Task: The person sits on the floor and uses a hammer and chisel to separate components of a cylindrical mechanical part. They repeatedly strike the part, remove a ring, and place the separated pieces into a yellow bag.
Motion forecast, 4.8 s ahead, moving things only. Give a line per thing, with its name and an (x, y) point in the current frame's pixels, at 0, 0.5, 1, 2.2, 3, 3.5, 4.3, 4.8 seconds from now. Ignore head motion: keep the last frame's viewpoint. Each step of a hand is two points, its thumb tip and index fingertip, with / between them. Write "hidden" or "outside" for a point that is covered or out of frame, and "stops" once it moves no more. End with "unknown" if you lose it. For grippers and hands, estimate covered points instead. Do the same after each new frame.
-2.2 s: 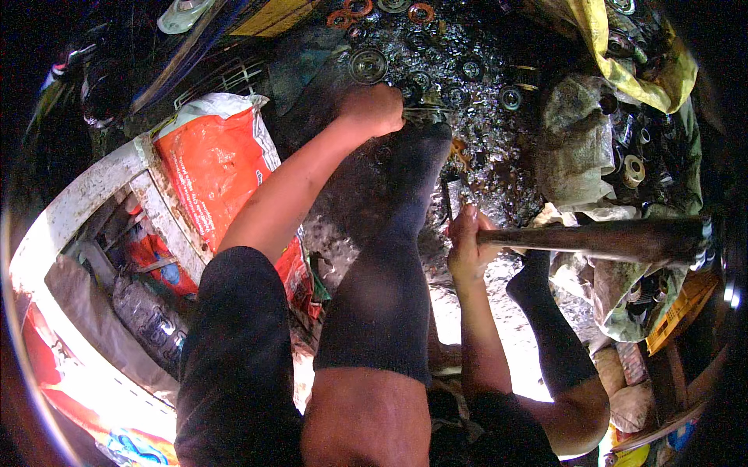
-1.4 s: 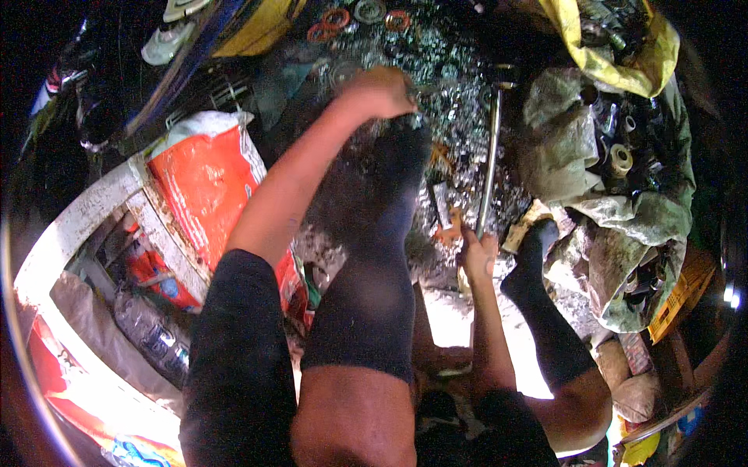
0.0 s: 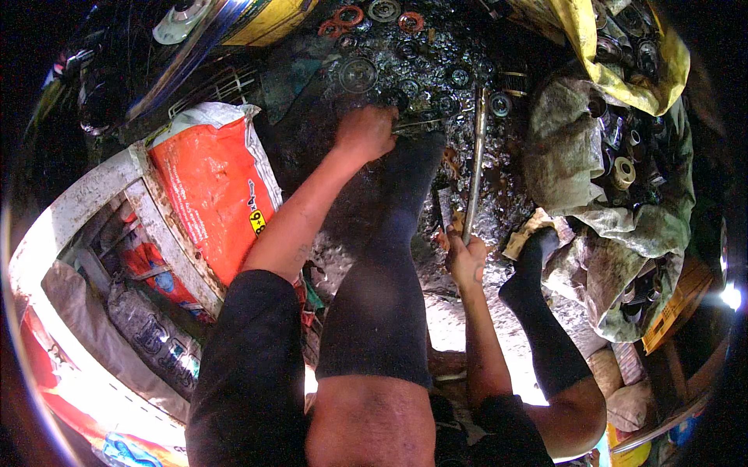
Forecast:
long metal hammering bar: (477, 166) (528, 184) (518, 187) (490, 169) (471, 148) (525, 174) (485, 165) (455, 139)
knife-like chisel blade: (411, 124) (410, 119) (406, 114) (401, 117) (400, 116) (414, 100) (403, 116) (400, 116)
left hand: (389, 138)/(390, 119) (386, 135)/(380, 126) (379, 130)/(377, 123) (380, 132)/(389, 116) (372, 134)/(370, 127) (407, 124)/(406, 101) (377, 128)/(385, 116) (374, 126)/(374, 121)
right hand: (450, 230)/(447, 240) (455, 222)/(450, 229) (454, 208)/(448, 224) (461, 226)/(458, 244) (456, 202)/(454, 221) (491, 229)/(492, 245) (449, 205)/(451, 223) (457, 200)/(471, 205)

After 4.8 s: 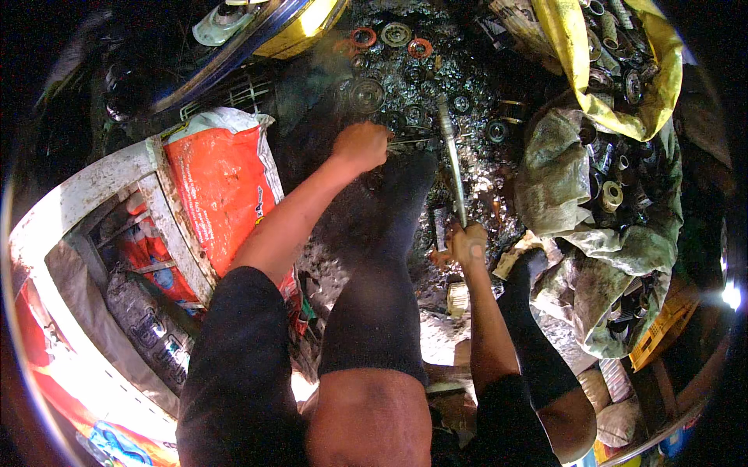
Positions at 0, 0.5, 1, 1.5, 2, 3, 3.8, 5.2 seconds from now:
long metal hammering bar: (453, 166) (507, 177) (496, 153) hidden hidden hidden hidden hidden
knife-like chisel blade: (404, 141) (350, 121) stops
dark cylindrical oil filter canister: (420, 144) (420, 144) (409, 140) (427, 129) (563, 266) (532, 425) (527, 390) (544, 387)
round metal filter cap ring: hidden hidden hidden hidden (561, 246) (519, 412) (505, 437) (530, 452)
left hand: (378, 148)/(378, 144) (348, 141)/(341, 120) (414, 123)/(388, 123) (427, 127)/(413, 126) (553, 232)/(545, 214) (509, 424)/(497, 410) (484, 432)/(495, 441) (519, 461)/(534, 447)
right hand: (451, 224)/(465, 229) (502, 228)/(512, 240) (530, 223)/(545, 219) (527, 232)/(539, 236) (546, 251)/(585, 207) (503, 411)/(577, 402) (497, 410)/(529, 367) (517, 401)/(566, 360)

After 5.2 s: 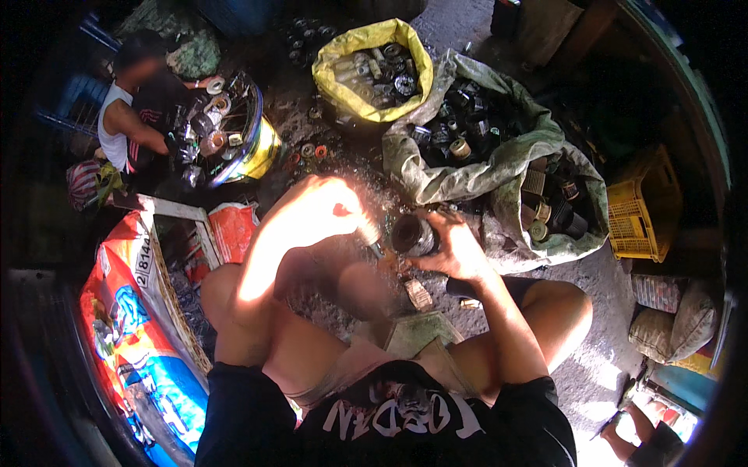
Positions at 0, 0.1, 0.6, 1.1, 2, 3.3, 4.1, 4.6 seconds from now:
dark cylindrical oil filter canister: (414, 236) (400, 242) (427, 227) (422, 236) (419, 232) (503, 212) hidden hidden
round metal filter cap ring: (367, 229) (345, 228) hidden hidden hidden hidden hidden hidden
yellow sack of metal parts: (373, 72) (373, 72) (373, 72) (373, 72) (373, 72) (373, 72) (363, 61) (359, 61)
left hand: (357, 233)/(366, 223) (339, 212)/(345, 204) (404, 245)/(410, 230) (401, 249)/(401, 238) (406, 239)/(394, 232) (478, 169)/(472, 167) (355, 90)/(353, 98) (356, 104)/(362, 116)
right hand: (410, 263)/(419, 213) (399, 270)/(402, 217) (417, 260)/(423, 208) (415, 270)/(422, 221) (410, 263)/(417, 213) (490, 223)/(503, 210) (419, 77)/(426, 76) (422, 69)/(422, 83)

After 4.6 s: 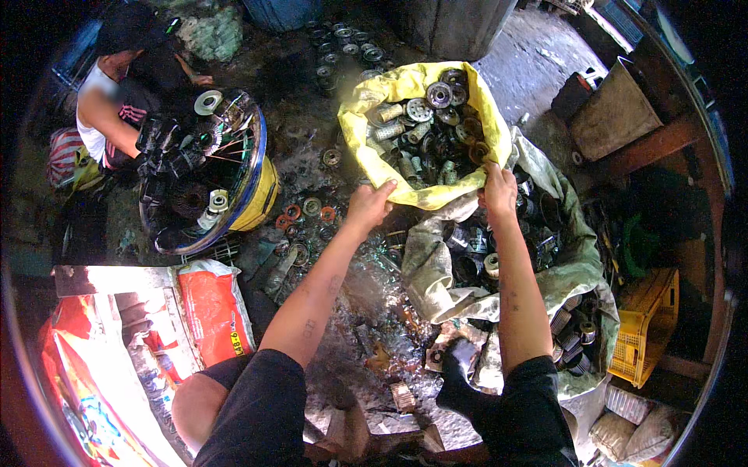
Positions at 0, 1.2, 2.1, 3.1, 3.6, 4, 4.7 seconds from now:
yellow sack of metal parts: (423, 134) (409, 118) (421, 114) (414, 127) stops
left hand: (394, 181)/(395, 198) (343, 77)/(324, 73) (362, 89)/(359, 88) (230, 293)/(235, 278) (253, 267)/(249, 266) (194, 214)/(170, 192) (183, 251)/(145, 198)
right hand: (490, 160)/(483, 177) (494, 87)/(494, 92) (486, 67)/(480, 65) (397, 417)/(410, 391) (406, 382)/(410, 353) (422, 379)/(428, 347) (410, 375)/(417, 338)

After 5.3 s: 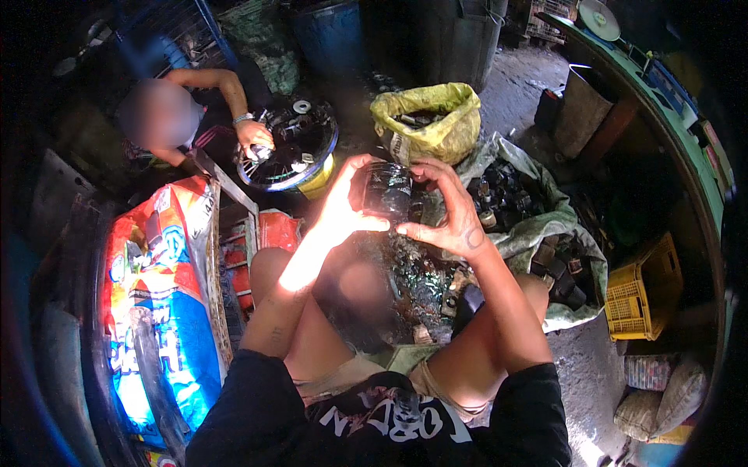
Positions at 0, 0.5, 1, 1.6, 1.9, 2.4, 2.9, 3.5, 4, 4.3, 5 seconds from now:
long metal hammering bar: hidden hidden hidden hidden (421, 231) (421, 231) (421, 231) (421, 231) (421, 231) (424, 233) (406, 248)
knife-like chisel blade: (340, 231) (340, 231) (340, 231) (340, 231) (340, 231) (340, 231) (340, 231) (335, 235) (338, 237) (342, 244) (368, 249)
black oil filter with white lettering: (387, 193) (420, 224) (433, 264) (375, 186) (383, 217) (375, 231) (374, 231) (370, 225) stops
left hand: (393, 229)/(374, 157) (419, 243)/(415, 168) (406, 247)/(418, 193) (375, 213)/(381, 183) (382, 239)/(386, 219) (370, 250)/(377, 241) (372, 243)/(375, 242) (334, 241)/(331, 233) (334, 249)/(327, 232) (338, 256)/(332, 241) (360, 252)/(356, 247)
right hand: (404, 229)/(417, 171) (427, 234)/(440, 181) (422, 257)/(438, 191) (439, 218)/(458, 173) (455, 229)/(480, 206) (467, 228)/(489, 215) (463, 230)/(486, 220) (453, 271)/(456, 268) (482, 285)/(490, 274) (480, 275)/(490, 269) (425, 316)/(427, 326)

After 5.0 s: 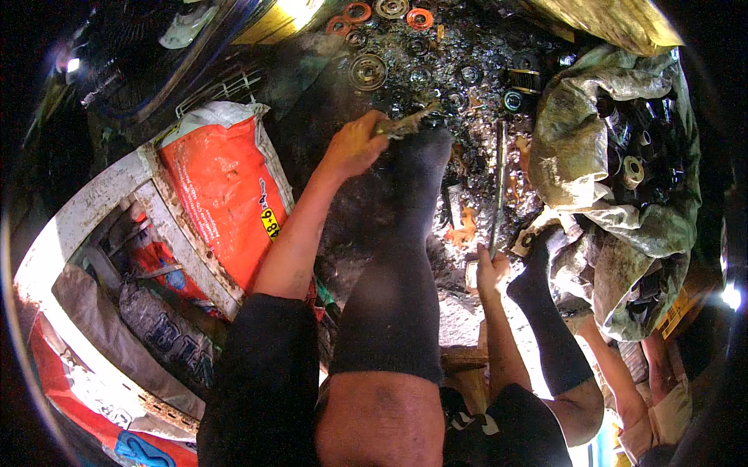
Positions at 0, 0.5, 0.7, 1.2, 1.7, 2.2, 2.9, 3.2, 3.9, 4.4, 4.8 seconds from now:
long metal hammering bar: (500, 189) (501, 173) (491, 174) (488, 168) (479, 169) (466, 163) (556, 171) (459, 156) (502, 183) (500, 181) (493, 176)
knife-like chisel blade: (404, 123) (426, 128) (429, 120) (424, 120) (424, 119) (420, 117) (421, 116) (425, 113) (437, 103) (421, 122) (424, 117)
left hand: (392, 143)/(381, 124) (412, 141)/(405, 121) (400, 123)/(405, 108) (393, 124)/(400, 106) (393, 122)/(401, 107) (396, 121)/(390, 112) (394, 116)/(391, 108) (396, 110)/(390, 106) (420, 121)/(427, 99) (395, 127)/(402, 113) (396, 123)/(394, 116)
right hand: (483, 244)/(482, 260) (470, 235)/(469, 255) (463, 230)/(460, 250) (459, 228)/(456, 247) (454, 230)/(447, 240) (445, 225)/(443, 244) (457, 211)/(452, 231) (441, 221)/(444, 232) (463, 234)/(462, 247) (459, 233)/(458, 248) (456, 231)/(453, 250)

